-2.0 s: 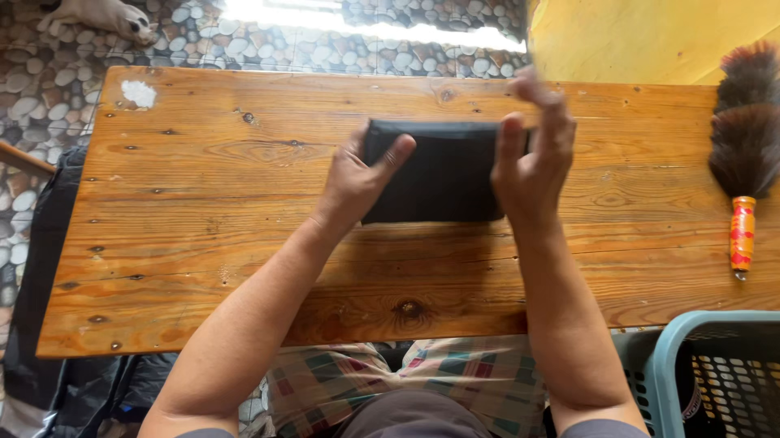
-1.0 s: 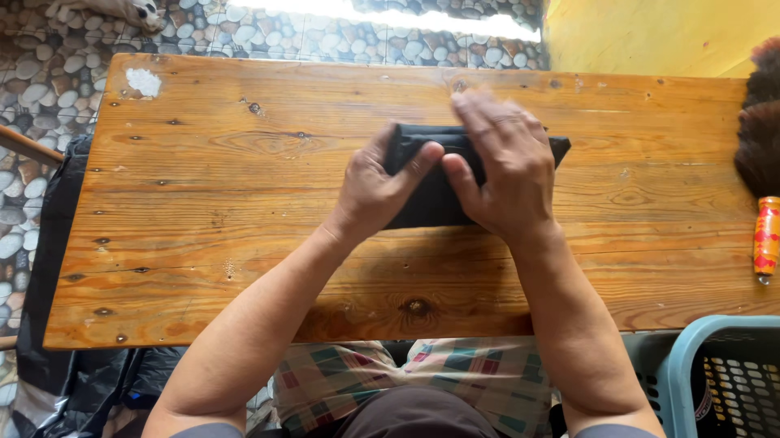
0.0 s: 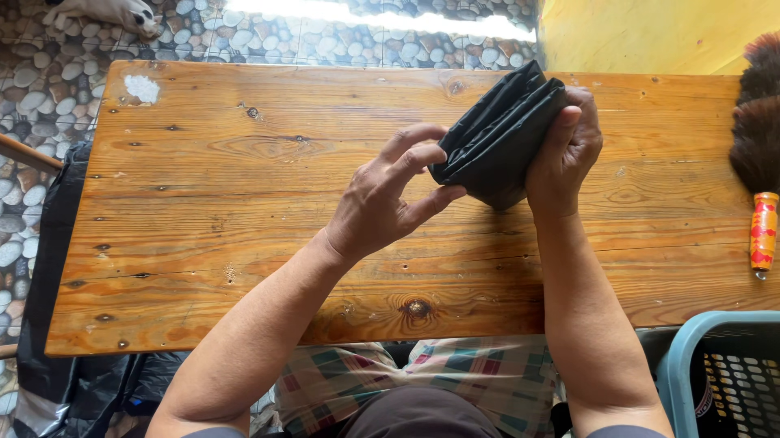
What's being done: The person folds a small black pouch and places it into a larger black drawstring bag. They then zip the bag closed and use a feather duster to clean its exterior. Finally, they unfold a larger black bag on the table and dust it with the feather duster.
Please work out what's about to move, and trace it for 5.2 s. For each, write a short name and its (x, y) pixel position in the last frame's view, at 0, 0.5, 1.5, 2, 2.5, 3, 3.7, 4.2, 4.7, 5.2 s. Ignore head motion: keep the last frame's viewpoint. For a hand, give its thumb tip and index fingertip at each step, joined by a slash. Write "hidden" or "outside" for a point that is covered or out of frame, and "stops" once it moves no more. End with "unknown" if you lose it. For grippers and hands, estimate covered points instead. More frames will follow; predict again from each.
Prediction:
folded black fabric bundle: (500, 140) (491, 141) (473, 159) (454, 184) (451, 186) (456, 185) (419, 131) (411, 122) (397, 112) (405, 126)
left hand: (460, 192)/(446, 161) (452, 180)/(427, 171) (461, 200)/(430, 170) (435, 154)/(430, 144) (422, 138)/(391, 123) (449, 173)/(415, 123) (375, 110)/(363, 102) (348, 97)/(344, 92) (330, 91)/(328, 88) (349, 94)/(346, 105)
right hand: (576, 110)/(543, 109) (565, 115)/(538, 100) (504, 141)/(506, 113) (449, 148)/(451, 137) (429, 133)/(444, 138) (420, 125)/(442, 142) (531, 90)/(494, 81) (489, 103)/(495, 79) (460, 119)/(470, 100) (478, 126)/(488, 103)

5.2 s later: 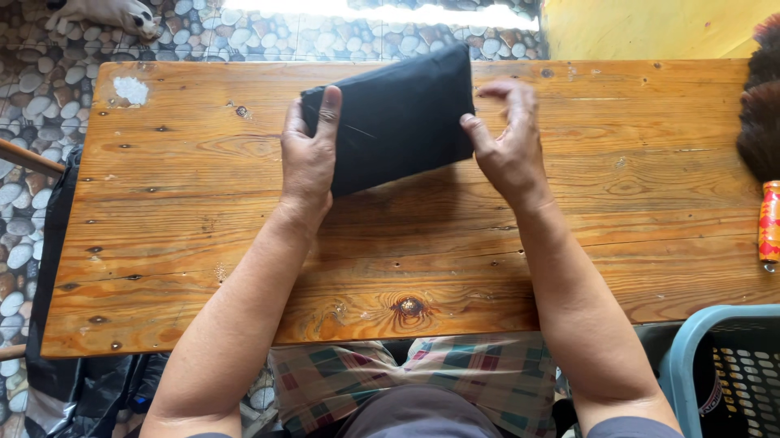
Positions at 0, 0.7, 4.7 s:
folded black fabric bundle: (392, 122) (432, 179) hidden
left hand: (332, 91)/(332, 102) (392, 117)/(396, 136) outside
right hand: (468, 120)/(477, 96) (417, 140)/(419, 103) unknown

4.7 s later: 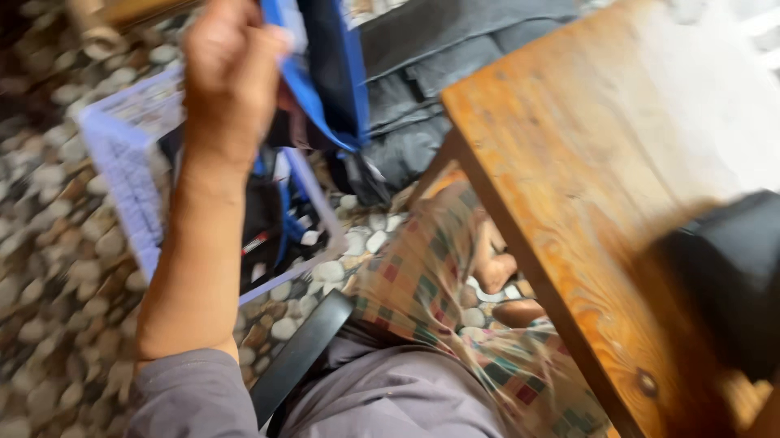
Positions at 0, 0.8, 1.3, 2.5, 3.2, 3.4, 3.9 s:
black VISION pouch with blue zipper: (319, 73) (718, 255) (733, 279) (700, 261) (744, 258) (704, 250) (697, 219)
left hand: (284, 41)/(275, 46) outside/(747, 166) (778, 194)/(736, 184) (768, 186)/(765, 186) outside outside outside

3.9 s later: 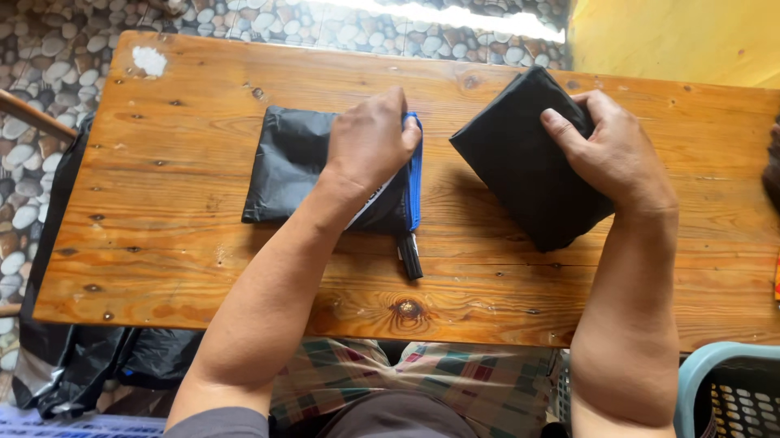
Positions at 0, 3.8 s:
black VISION pouch with blue zipper: (327, 170) outside
left hand: (410, 122)/(397, 118) outside

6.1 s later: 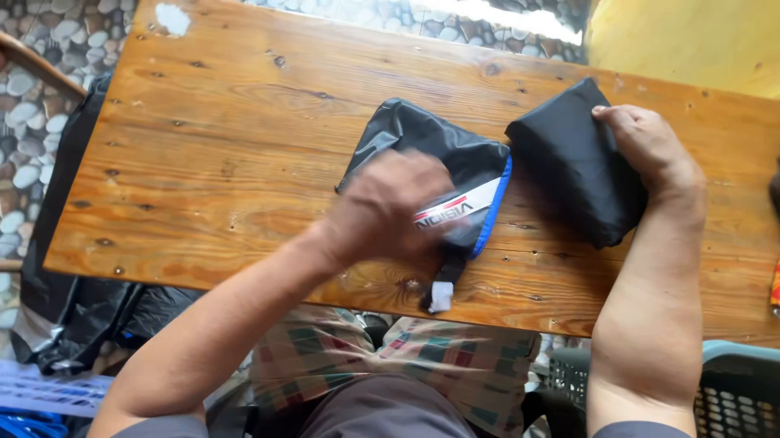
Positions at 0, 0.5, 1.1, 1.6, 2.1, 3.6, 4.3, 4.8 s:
folded black fabric bundle: (576, 162) (482, 156) (535, 143) (581, 164) (581, 151) (521, 137) (493, 130) (516, 151)
black VISION pouch with blue zipper: (429, 170) (414, 191) (410, 168) (396, 154) (379, 124) (355, 59) (377, 4) outside
left hand: (462, 210)/(433, 194) (396, 135)/(384, 125) (369, 113)/(364, 113) (498, 181)/(475, 130) (446, 84)/(452, 72) (442, 37)/(440, 14) (468, 44)/(464, 14) (502, 94)/(524, 59)
right hand: (597, 109)/(601, 132) (495, 97)/(488, 97) (552, 89)/(537, 95) (602, 114)/(606, 138) (613, 103)/(603, 99) (546, 120)/(569, 63) (488, 134)/(512, 84) (503, 131)/(571, 45)

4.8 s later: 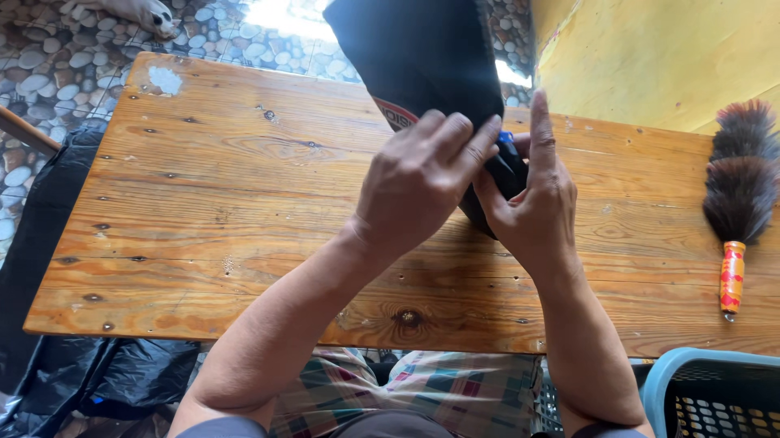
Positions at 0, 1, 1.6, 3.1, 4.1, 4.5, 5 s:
folded black fabric bundle: (494, 189) (468, 202) hidden hidden hidden hidden hidden
black VISION pouch with blue zipper: (427, 61) (516, 87) (496, 153) (492, 161) (487, 160) (434, 93) (461, 96)
left hand: (480, 144)/(496, 116) (477, 180)/(454, 124) (468, 204)/(461, 155) (457, 204)/(449, 168) (470, 184)/(451, 157) (439, 116)/(417, 102) (449, 119)/(458, 139)
right hand: (481, 172)/(531, 103) (512, 184)/(520, 128) (503, 210)/(500, 171) (493, 195)/(500, 169) (487, 189)/(497, 167) (476, 178)/(498, 112) (496, 147)/(523, 121)

